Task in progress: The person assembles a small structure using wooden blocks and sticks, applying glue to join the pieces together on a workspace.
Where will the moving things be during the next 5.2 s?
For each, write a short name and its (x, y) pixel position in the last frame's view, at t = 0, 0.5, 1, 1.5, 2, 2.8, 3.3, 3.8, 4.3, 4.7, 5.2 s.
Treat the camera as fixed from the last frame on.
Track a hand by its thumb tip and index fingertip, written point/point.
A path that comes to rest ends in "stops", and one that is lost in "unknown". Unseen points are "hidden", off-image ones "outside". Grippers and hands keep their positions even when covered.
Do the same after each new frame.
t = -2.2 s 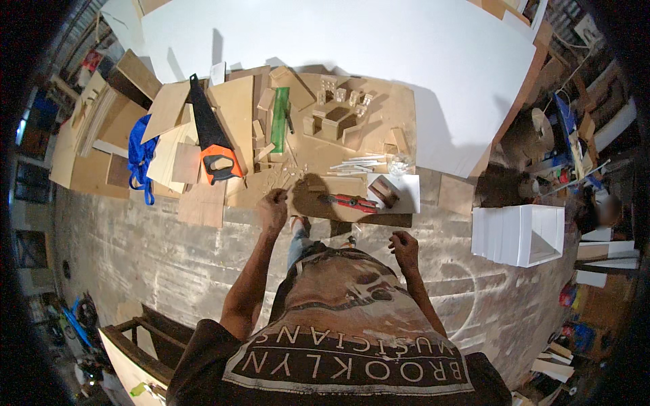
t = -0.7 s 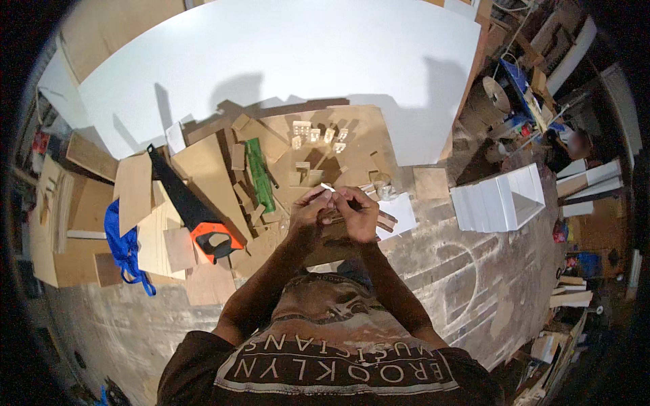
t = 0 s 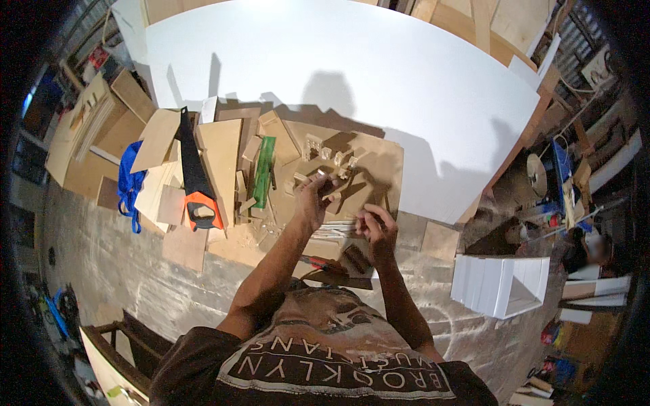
small wooden piece: (321, 174) (326, 155) (327, 158) (327, 161) (327, 163) (327, 163) (326, 161) (324, 162) (319, 153) (297, 201) (265, 257)
left hand: (323, 176)/(326, 176) (331, 154)/(331, 155) (330, 164)/(329, 163) (322, 163)/(325, 166) (327, 162)/(322, 167) (330, 159)/(324, 164) (326, 161)/(319, 165) (323, 162)/(319, 165) (318, 153)/(318, 154) (299, 204)/(303, 208) (266, 255)/(269, 258)
right hand: (368, 214)/(367, 207) (393, 243)/(393, 238) (394, 253)/(393, 248) (388, 255)/(388, 250) unknown

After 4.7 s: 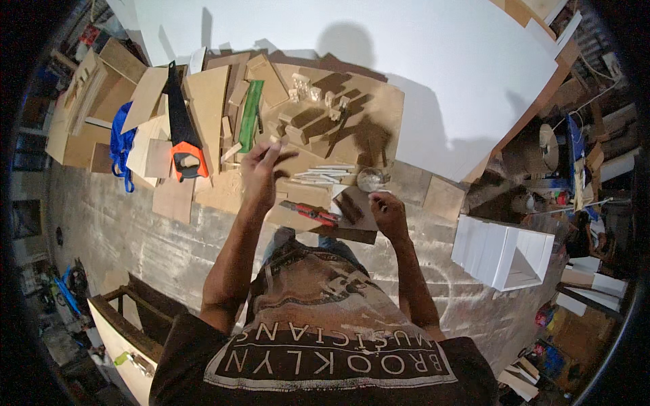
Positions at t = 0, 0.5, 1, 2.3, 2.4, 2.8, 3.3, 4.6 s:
red utility knife: (313, 212) (282, 218) (230, 250) (271, 231) stops
small wooden piece: (276, 141) (250, 204) (250, 214) (279, 204) (280, 204) hidden hidden hidden
left hand: (278, 143)/(283, 148) (250, 202)/(254, 204) (251, 217)/(254, 218) (279, 203)/(274, 204) (279, 202)/(273, 201) (255, 222)/(256, 215) (273, 225)/(278, 209) (270, 228)/(279, 213)
right hand: (373, 200)/(373, 196) (314, 217)/(313, 202) (269, 235)/(270, 222) (283, 229)/(290, 221) (283, 229)/(290, 219) (284, 230)/(292, 217) (284, 228)/(292, 217) (285, 236)/(294, 224)

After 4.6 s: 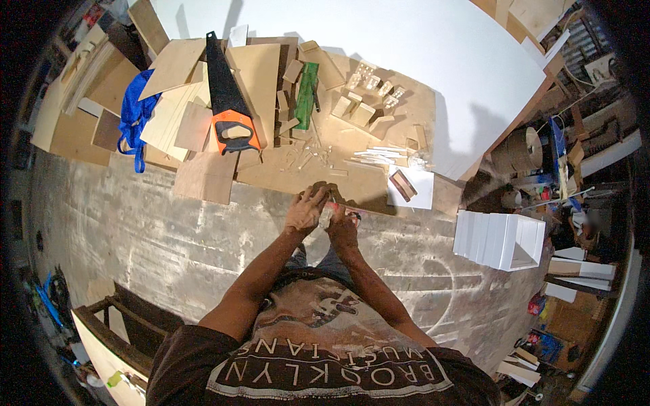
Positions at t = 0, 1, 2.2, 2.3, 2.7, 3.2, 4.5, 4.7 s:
red utility knife: (334, 206) (336, 200) (334, 210) (327, 209) (328, 210) (344, 212) (451, 175) (451, 175)
small wooden piece: hidden hidden hidden hidden (314, 179) (297, 170) (339, 190) (360, 181)
left hand: (319, 211)/(327, 196) (324, 197)/(327, 182) (329, 194)/(332, 189) (328, 195)/(330, 190) (319, 187)/(320, 181) (300, 177)/(301, 169) (342, 191)/(338, 187) (360, 182)/(357, 176)
right hand: (327, 223)/(338, 209) (335, 212)/(341, 209) (327, 217)/(337, 205) (326, 217)/(335, 208) (327, 214)/(336, 209) (336, 210)/(341, 204) (423, 164)/(426, 155) (425, 167)/(426, 162)

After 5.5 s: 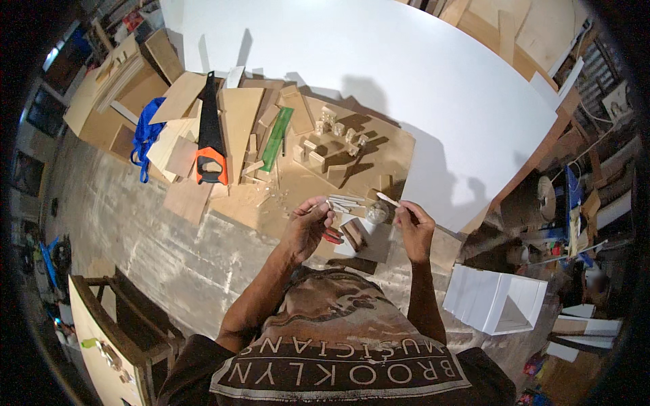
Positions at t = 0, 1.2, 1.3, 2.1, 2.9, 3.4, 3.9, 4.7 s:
small wooden piece: (327, 204) (361, 210) (361, 211) (352, 214) (323, 204) (283, 195) (247, 208) (245, 205)
thin glue applicator stick: (388, 200) (377, 213) (377, 213) (369, 217) (338, 210) (355, 154) (343, 139) (344, 142)
left hand: (323, 206)/(326, 199) (353, 215)/(353, 210) (353, 216)/(354, 211) (344, 216)/(345, 217) (319, 207)/(317, 206) (281, 200)/(279, 195) (246, 211)/(243, 207) (243, 209)/(241, 207)
right hand: (402, 209)/(400, 202) (391, 223)/(389, 219) (391, 224)/(388, 219) (385, 227)/(384, 223) (357, 212)/(355, 209) (365, 162)/(366, 159) (349, 144)/(350, 143) (349, 145)/(350, 145)

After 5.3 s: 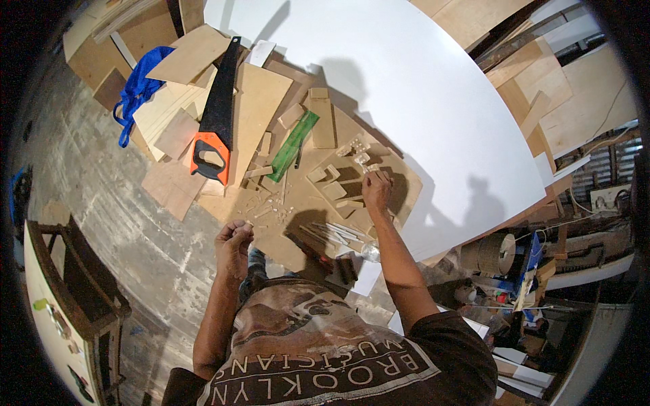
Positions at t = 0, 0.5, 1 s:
small wooden piece: (248, 223) (250, 223) (264, 231)
thin glue applicator stick: (364, 170) (364, 170) (394, 228)
left hand: (245, 228)/(242, 223) (246, 228)/(245, 222) (262, 235)/(261, 229)
right hand: (368, 176)/(369, 176) (366, 178)/(368, 177) (403, 233)/(406, 228)

